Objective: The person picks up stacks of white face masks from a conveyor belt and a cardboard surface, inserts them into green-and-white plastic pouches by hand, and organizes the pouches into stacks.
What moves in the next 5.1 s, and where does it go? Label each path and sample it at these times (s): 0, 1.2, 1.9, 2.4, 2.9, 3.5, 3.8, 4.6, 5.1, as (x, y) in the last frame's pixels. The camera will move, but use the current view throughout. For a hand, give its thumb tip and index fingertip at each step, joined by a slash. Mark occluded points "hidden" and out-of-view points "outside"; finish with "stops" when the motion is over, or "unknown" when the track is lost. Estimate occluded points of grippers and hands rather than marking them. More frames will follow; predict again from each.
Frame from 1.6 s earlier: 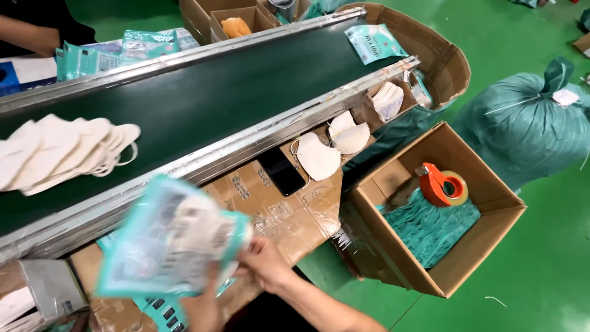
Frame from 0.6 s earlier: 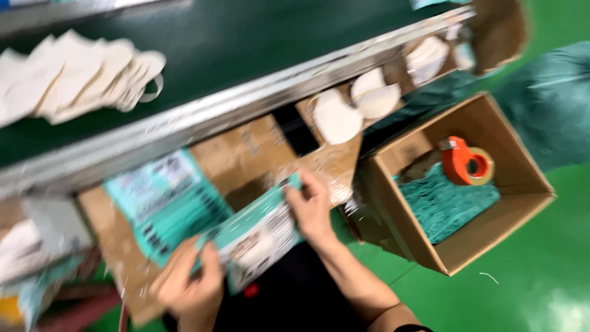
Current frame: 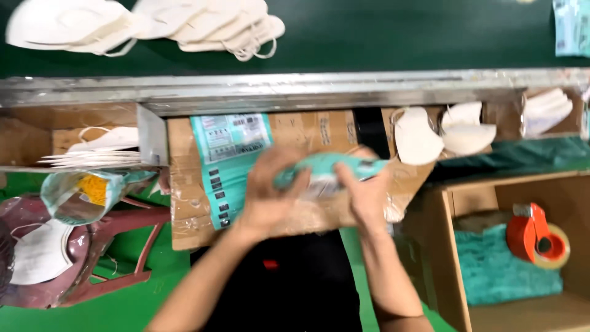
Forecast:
green-and-white plastic pouch: (327, 175) (489, 68) stops
green-and-white plastic pouch: hidden hidden hidden (236, 129) (211, 124) (247, 142) (288, 149) (292, 192) (287, 219)
stack of white face masks: (210, 23) (342, 189) (348, 174) (327, 165) (321, 195) (310, 207) (325, 208) (316, 221) (309, 231)
left hand: (306, 170)/(300, 156) (336, 212)/(319, 154) (236, 150)/(236, 149) (240, 154)/(241, 153) (215, 173)/(215, 170) (278, 199)/(279, 197) (289, 205)/(268, 180) (315, 224)/(316, 198) (273, 204)/(278, 193)
right hand: (342, 165)/(347, 164) (333, 204)/(361, 163) (366, 174)/(359, 165) (350, 162)/(343, 152) (345, 198)/(337, 197) (311, 203)/(323, 191) (331, 199)/(338, 184) (332, 213)/(337, 200) (351, 194)/(352, 188)

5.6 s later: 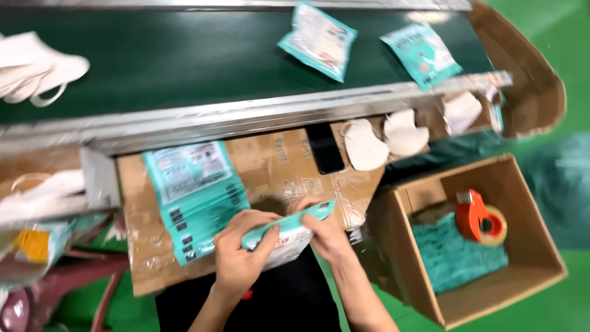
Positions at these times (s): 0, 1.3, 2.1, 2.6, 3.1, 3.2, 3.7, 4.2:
green-and-white plastic pouch: (288, 235) (373, 65) stops
stack of empty green pouches: (195, 198) (198, 209) (242, 276) (198, 189) (205, 171) (206, 169) (203, 173) (201, 179)
left hand: (272, 226)/(271, 219) (197, 195)/(191, 184) (227, 263)/(224, 243) (178, 184)/(178, 172) (177, 169)/(157, 154) (180, 170)/(155, 153) (178, 177)/(142, 158) (166, 176)/(136, 165)
right hand: (301, 213)/(302, 213) (194, 168)/(195, 166) (60, 248)/(27, 246) (273, 155)/(269, 151) (256, 170)/(256, 153) (249, 177)/(251, 156) (240, 162)/(241, 148) (241, 164)/(236, 150)

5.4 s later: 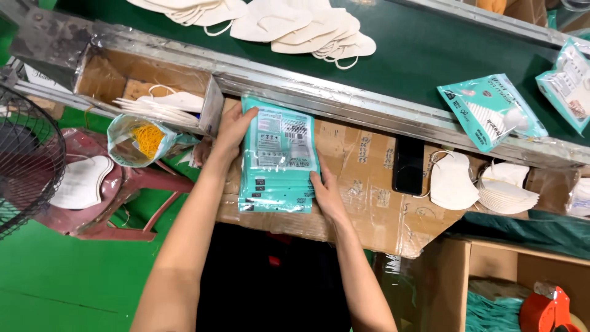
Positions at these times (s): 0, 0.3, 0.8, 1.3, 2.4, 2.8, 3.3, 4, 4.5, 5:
green-and-white plastic pouch: hidden hidden hidden hidden hidden hidden (291, 145) (359, 144) (323, 156) (379, 233)
stack of empty green pouches: (277, 159) (278, 157) (289, 166) (296, 174) stops
stack of white face masks: (304, 28) (304, 28) (304, 28) (307, 32) (384, 218) (391, 216) (328, 192) (346, 198) (334, 167) hidden
left hand: (255, 110)/(258, 104) (258, 115)/(242, 95) (273, 137)/(253, 102) (335, 57)/(342, 34) (372, 235)/(369, 181) (365, 224)/(366, 191) (289, 177)/(292, 175) (321, 196)/(305, 181) (320, 191)/(314, 178) (353, 231)/(362, 200)
right hand: (311, 172)/(315, 150) (311, 172)/(316, 149) (370, 166)/(390, 144) (470, 118)/(485, 101) (370, 227)/(408, 194) (396, 222)/(399, 209) (352, 186)/(351, 174) (359, 186)/(364, 185) (334, 204)/(331, 192) (355, 229)/(363, 218)

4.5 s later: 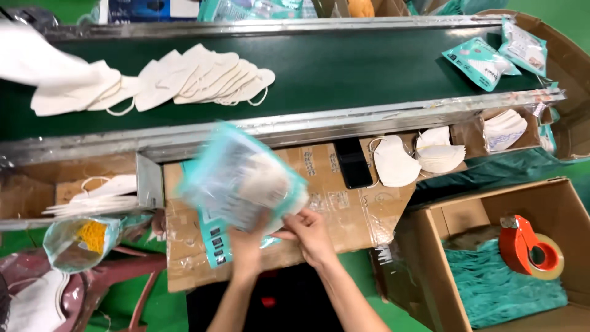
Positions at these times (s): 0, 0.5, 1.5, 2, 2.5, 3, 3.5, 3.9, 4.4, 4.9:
green-and-white plastic pouch: (242, 180) (284, 224) (295, 242) (324, 61) (434, 53) stops
stack of empty green pouches: (217, 235) (217, 235) (217, 235) (226, 206) (229, 205) (234, 204) (230, 204) (225, 199) (223, 200) (223, 207)
stack of white face masks: (83, 90) (83, 90) (83, 90) (83, 90) (83, 90) (83, 90) (83, 90) (83, 90) (83, 90) (200, 67)
left hand: (264, 210)/(257, 201) (289, 236)/(283, 206) (280, 242)/(279, 236) (198, 211)/(170, 192) (205, 193)/(183, 178) (215, 198)/(199, 184) (211, 197)/(192, 176) (205, 200)/(186, 183) (202, 205)/(174, 192) (232, 79)/(228, 52)
right hand: (284, 217)/(278, 207) (307, 233)/(310, 220) (311, 228)/(312, 227) (306, 108)/(309, 95) (261, 199)/(265, 184) (264, 191)/(268, 177) (258, 203)/(268, 182) (254, 191)/(262, 173) (265, 180)/(261, 170) (293, 206)/(286, 196)

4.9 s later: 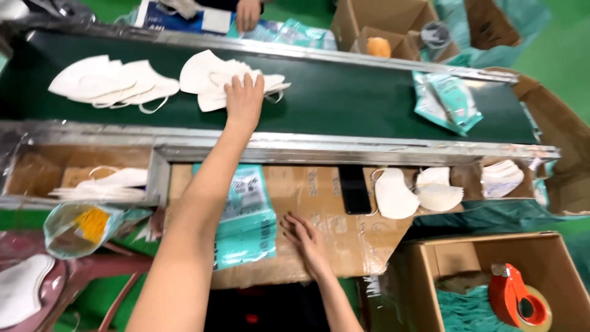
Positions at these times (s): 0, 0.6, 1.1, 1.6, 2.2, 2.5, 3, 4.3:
green-and-white plastic pouch: hidden hidden hidden hidden (230, 189) (225, 198) (247, 183) (295, 222)
stack of white face masks: (230, 81) (346, 225) (331, 235) (326, 218) (324, 213) (268, 228) (278, 233) hidden
left hand: (259, 96)/(258, 71) (335, 247)/(320, 190) (328, 250)/(316, 205) (325, 230)/(310, 198) (240, 228)/(243, 221) (244, 223)/(245, 219) (260, 245)/(256, 231) (256, 237)/(258, 221)
right hand: (300, 222)/(294, 212) (349, 235)/(347, 217) (323, 246)/(358, 204) (327, 234)/(341, 202) (343, 214)/(340, 204) (278, 220)/(284, 203) (285, 224)/(292, 212) (323, 226)/(334, 207)

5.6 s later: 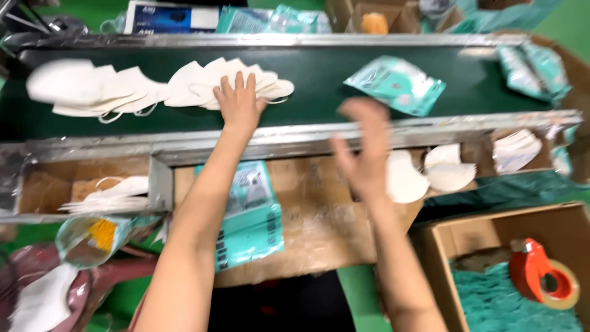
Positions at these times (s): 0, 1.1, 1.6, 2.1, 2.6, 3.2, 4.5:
green-and-white plastic pouch: hidden hidden (238, 178) (236, 185) (260, 176) (208, 191) (293, 246)
stack of white face masks: (229, 85) (332, 211) (351, 201) (271, 222) (268, 220) (263, 202) (294, 262)
left hand: (256, 101)/(250, 72) (338, 235)/(322, 184) (280, 218)/(279, 203) (255, 209)/(256, 199) (272, 223)/(273, 217) (252, 214)/(242, 201) (264, 237)/(260, 225)
right hand: (336, 138)/(350, 114) (331, 231)/(347, 195) (371, 202)/(366, 194) (291, 203)/(294, 185) (295, 205)/(300, 197) (285, 223)/(281, 213) (322, 220)/(324, 221)

